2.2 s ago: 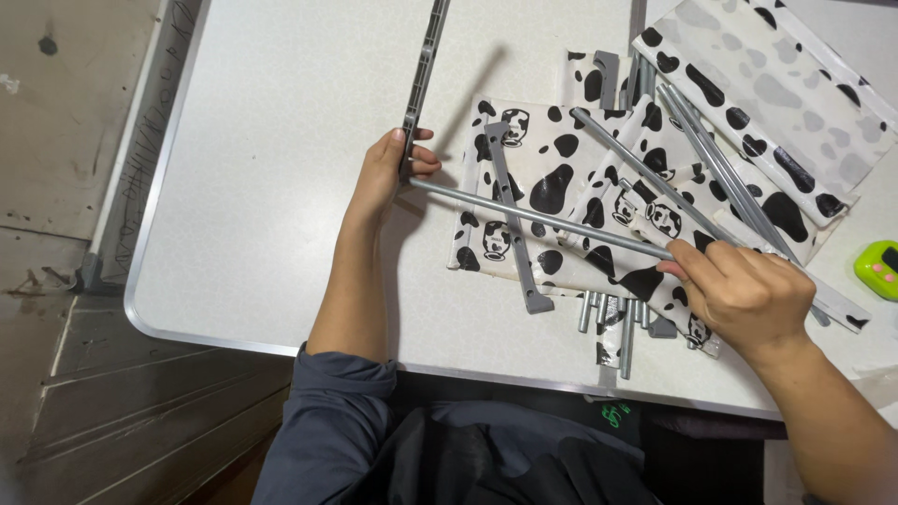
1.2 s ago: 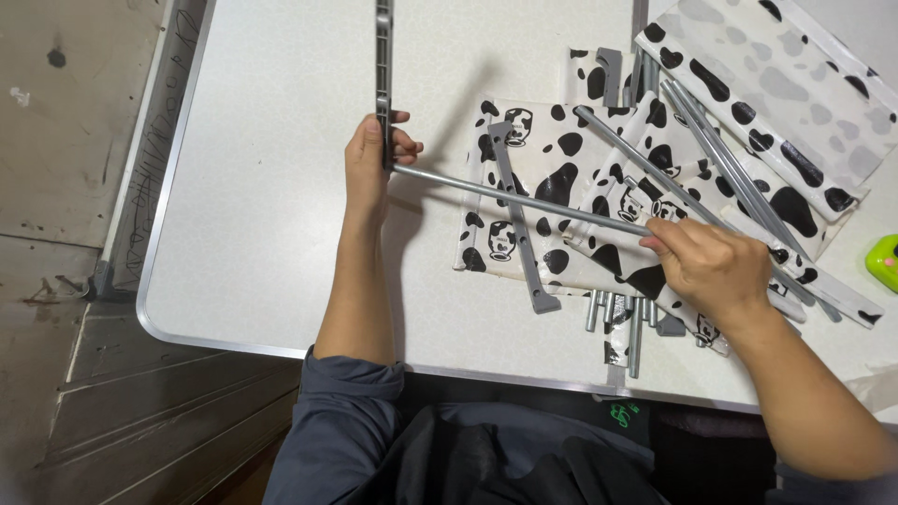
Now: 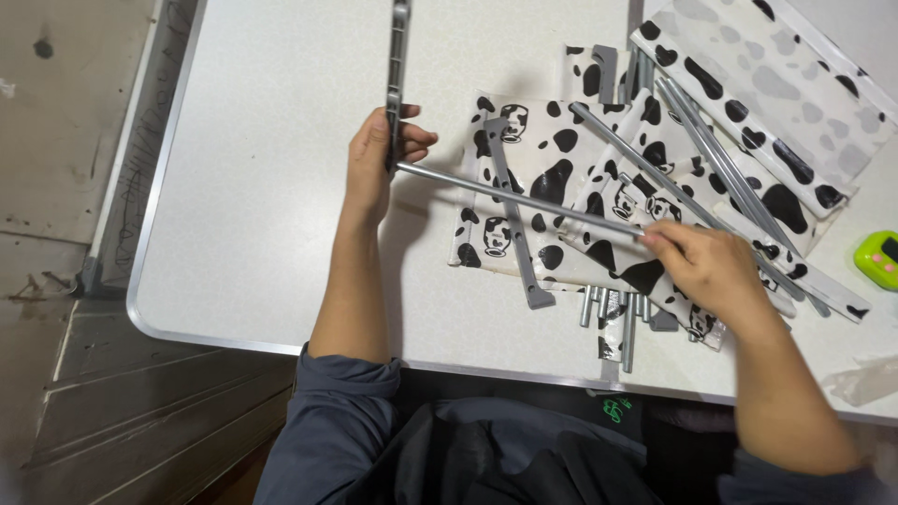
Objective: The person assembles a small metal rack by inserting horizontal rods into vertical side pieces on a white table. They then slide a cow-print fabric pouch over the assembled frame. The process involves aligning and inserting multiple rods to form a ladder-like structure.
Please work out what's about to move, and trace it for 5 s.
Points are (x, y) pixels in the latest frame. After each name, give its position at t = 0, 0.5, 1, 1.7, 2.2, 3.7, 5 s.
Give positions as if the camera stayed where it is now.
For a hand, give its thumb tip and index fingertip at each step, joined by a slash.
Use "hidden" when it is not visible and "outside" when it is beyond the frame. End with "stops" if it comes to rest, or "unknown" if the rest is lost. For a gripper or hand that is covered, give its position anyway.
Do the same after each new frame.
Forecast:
grey plastic rack side piece: (397, 59) (343, 68) (328, 70) (373, 71) (405, 76) (448, 81) (444, 80)
silver metal rod: (554, 210) (546, 149) (554, 112) (575, 154) (599, 182) (601, 238) (612, 231)
silver metal rod: (688, 202) (688, 202) (718, 220) (675, 202) (619, 149) (648, 156) (653, 160)
left hand: (379, 116)/(412, 114) (340, 123)/(368, 117) (335, 127)/(362, 112) (371, 126)/(398, 117) (398, 130)/(429, 124) (422, 135)/(446, 119) (422, 137)/(446, 121)
right hand: (644, 235)/(643, 239) (723, 196)/(735, 184) (670, 203)/(673, 195) (635, 197)/(623, 189) (585, 150)/(568, 142) (605, 156)/(605, 147) (605, 162)/(606, 154)

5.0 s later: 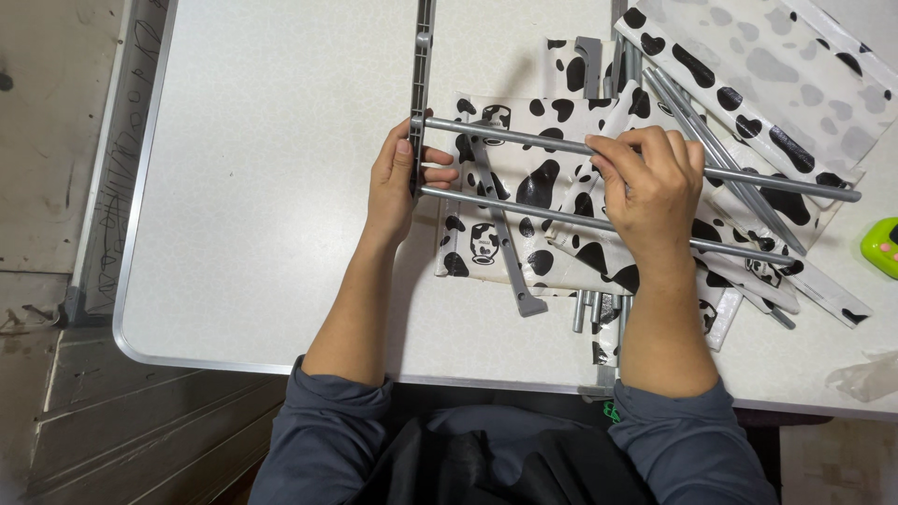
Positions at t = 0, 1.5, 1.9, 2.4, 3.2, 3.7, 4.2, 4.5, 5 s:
grey plastic rack side piece: (421, 77) (404, 89) (397, 92) (403, 94) (374, 82) (359, 88) (364, 89) (361, 91) (326, 67)
silver metal rod: (603, 226) (588, 243) (577, 233) (580, 268) (575, 228) (547, 238) (552, 221) (551, 237) (536, 182)
silver metal rod: (640, 157) (612, 182) (597, 160) (594, 195) (583, 187) (562, 184) (570, 160) (562, 178) (531, 116)
left hand: (401, 138)/(426, 119) (397, 139)/(426, 143) (387, 136)/(420, 141) (392, 138)/(422, 151) (375, 134)/(407, 128) (356, 130)/(382, 135) (363, 130)/(391, 138) (360, 132)/(379, 150) (338, 127)/(357, 137)
right hand: (592, 155)/(593, 147) (575, 185)/(571, 161) (713, 170)/(703, 149) (691, 229)/(695, 206) (693, 229)/(693, 213) (628, 205)/(644, 206) (657, 185)/(676, 172) (639, 199)/(649, 194) (796, 182)/(790, 142)

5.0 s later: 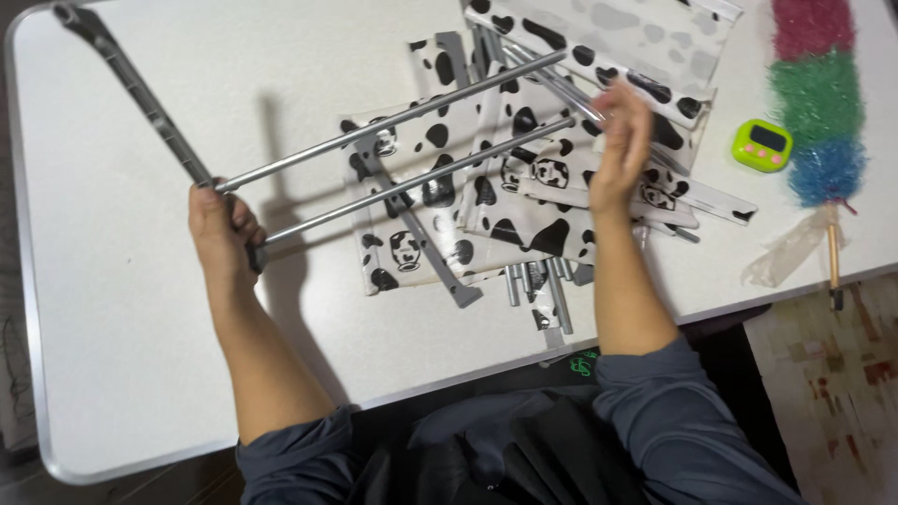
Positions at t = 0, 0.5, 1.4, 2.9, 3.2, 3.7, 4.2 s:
grey plastic rack side piece: (166, 129) (214, 150) (245, 145) (233, 188) (254, 197) stops
silver metal rod: (418, 181) (422, 199) (423, 191) (413, 223) (428, 242) stops
silver metal rod: (393, 121) (410, 138) (415, 139) (395, 173) (418, 190) stops
bunch of silver metal rods: (572, 95) (572, 95) (572, 95) (598, 139) (566, 125) (471, 198) (460, 207)
left hand: (199, 185)/(226, 188) (228, 192)/(248, 199) (257, 200)/(236, 185) (352, 252)/(355, 241) (368, 259)/(369, 248) (392, 253)/(376, 199) (364, 239)/(363, 222)
right hand: (623, 119)/(612, 84) (571, 131)/(553, 126) (560, 144)/(568, 127) (612, 170)/(622, 146) (607, 154)/(598, 135) (511, 185)/(485, 179) (480, 218)/(482, 175)

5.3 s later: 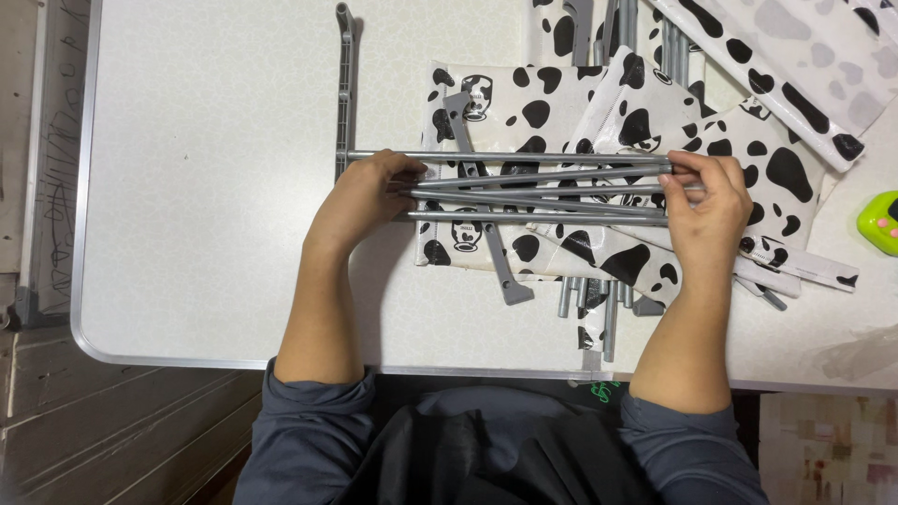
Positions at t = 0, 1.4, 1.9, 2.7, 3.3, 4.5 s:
grey plastic rack side piece: (344, 115) (352, 97) (350, 95) (353, 85) (341, 94) (314, 82)
silver metal rod: (508, 217) (521, 196) (518, 193) (519, 187) (509, 190) (488, 185)
silver metal rod: (508, 157) (516, 136) (514, 135) (519, 130) (506, 134) (492, 122)
bunch of silver metal rods: (533, 191) (872, 76) (783, 9) (867, 29) outside outside
large cow-print fabric panel: (793, 59) (793, 59) (793, 59) (885, 45) (863, 76) (863, 76)
cow-print fabric pouch: (751, 168) (751, 168) (751, 168) (751, 168) (751, 168) (765, 182)
cow-print fabric pouch: (744, 260) (744, 260) (744, 260) (744, 260) (744, 260) (686, 216)
narrow cow-print fabric strip: (779, 260) (779, 260) (779, 260) (779, 260) (779, 260) (770, 174)
left hand: (410, 202)/(424, 174) (401, 159)/(405, 113) (404, 161)/(407, 126) (411, 157)/(411, 119) (390, 144)/(402, 126) (358, 132)/(368, 126)
right hand: (664, 178)/(673, 154) (857, 131)/(868, 115) (811, 72)/(821, 56) (805, 117)/(852, 88) (786, 156)/(819, 122) (659, 238)/(676, 197)

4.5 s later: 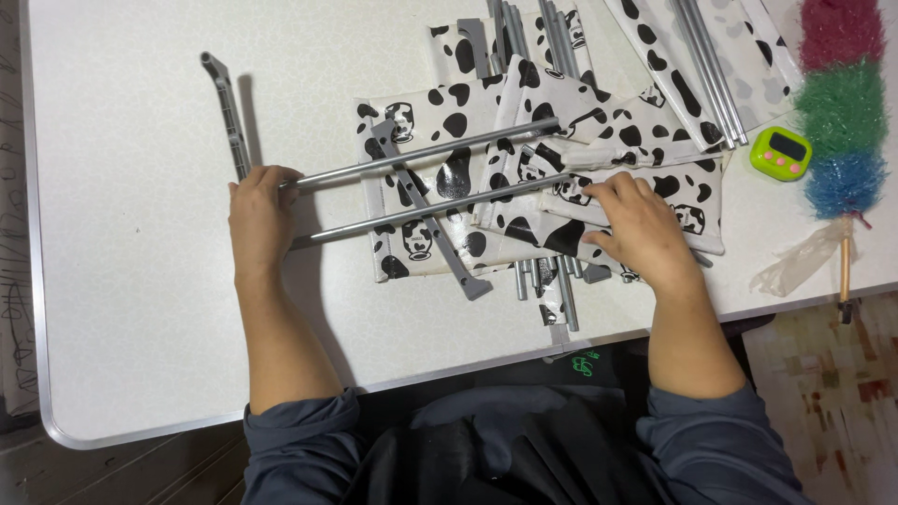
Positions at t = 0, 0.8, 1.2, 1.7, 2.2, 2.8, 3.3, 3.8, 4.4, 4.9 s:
cow-print fabric pouch: (645, 161) (645, 151) (665, 151) (754, 102) (756, 31) (704, 58) (704, 58) (704, 58) hidden hidden
cow-print fabric pouch: (596, 203) (602, 169) (613, 168) (603, 192) (562, 195) (562, 195) (597, 160) (813, 58) (717, 62) (717, 62)
narrow cow-print fabric strip: (638, 154) (652, 140) (678, 144) (655, 142) (631, 140) (631, 140) (631, 140) (631, 140) (621, 137) (667, 74)
right hand: (586, 228)/(589, 188) (626, 204)/(626, 183) (670, 203)/(665, 178) (894, 88)/(893, 55) (737, 49)/(752, 14) (596, 197)/(596, 179) (620, 226)/(623, 207) (839, 75)/(868, 56) (613, 174)/(633, 153) (697, 116)/(705, 97)

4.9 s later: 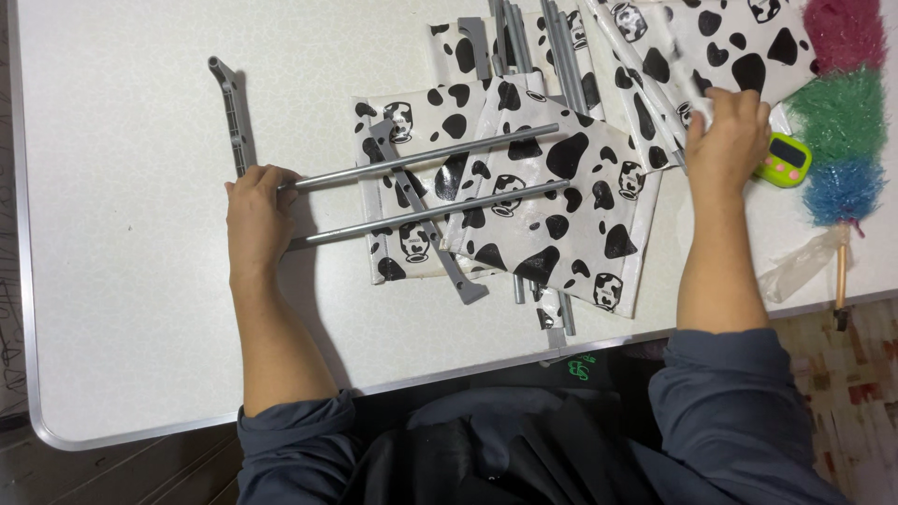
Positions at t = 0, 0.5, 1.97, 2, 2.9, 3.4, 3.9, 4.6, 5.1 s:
grey plastic rack side piece: (240, 151) (229, 142) (250, 152) (249, 153) (258, 169) (256, 164) (260, 163) (264, 150) (268, 141)
silver metal rod: (424, 215) (428, 200) (428, 224) (426, 225) (432, 227) (431, 226) (437, 226) (447, 228) (453, 226)
silver metal rod: (415, 159) (418, 136) (420, 170) (420, 171) (421, 175) (423, 171) (428, 172) (438, 170) (448, 168)
narrow cow-print fabric strip: (673, 70) (660, 99) stops
cow-print fabric pouch: (554, 196) (548, 198) (739, 60) (739, 62) (715, 62) stops
silver metal rod: hidden hidden (588, 155) (588, 155) (588, 155) (588, 155) (589, 157) (589, 158) (612, 106)
left hand: (286, 194)/(297, 183) (280, 187)/(290, 180) (300, 189)/(309, 181) (300, 189)/(310, 181) (232, 183)/(227, 171) (262, 186)/(245, 175) (267, 183)/(253, 175) (280, 167)/(259, 143) (278, 160)/(279, 146)
right hand: (703, 114)/(711, 94) (574, 169)/(589, 114) (782, 97)/(786, 96) (782, 101)/(794, 103) (601, 158)/(603, 139) (592, 164)/(597, 152) (594, 169)/(595, 151) (586, 179)/(593, 149) (619, 162)/(623, 133)

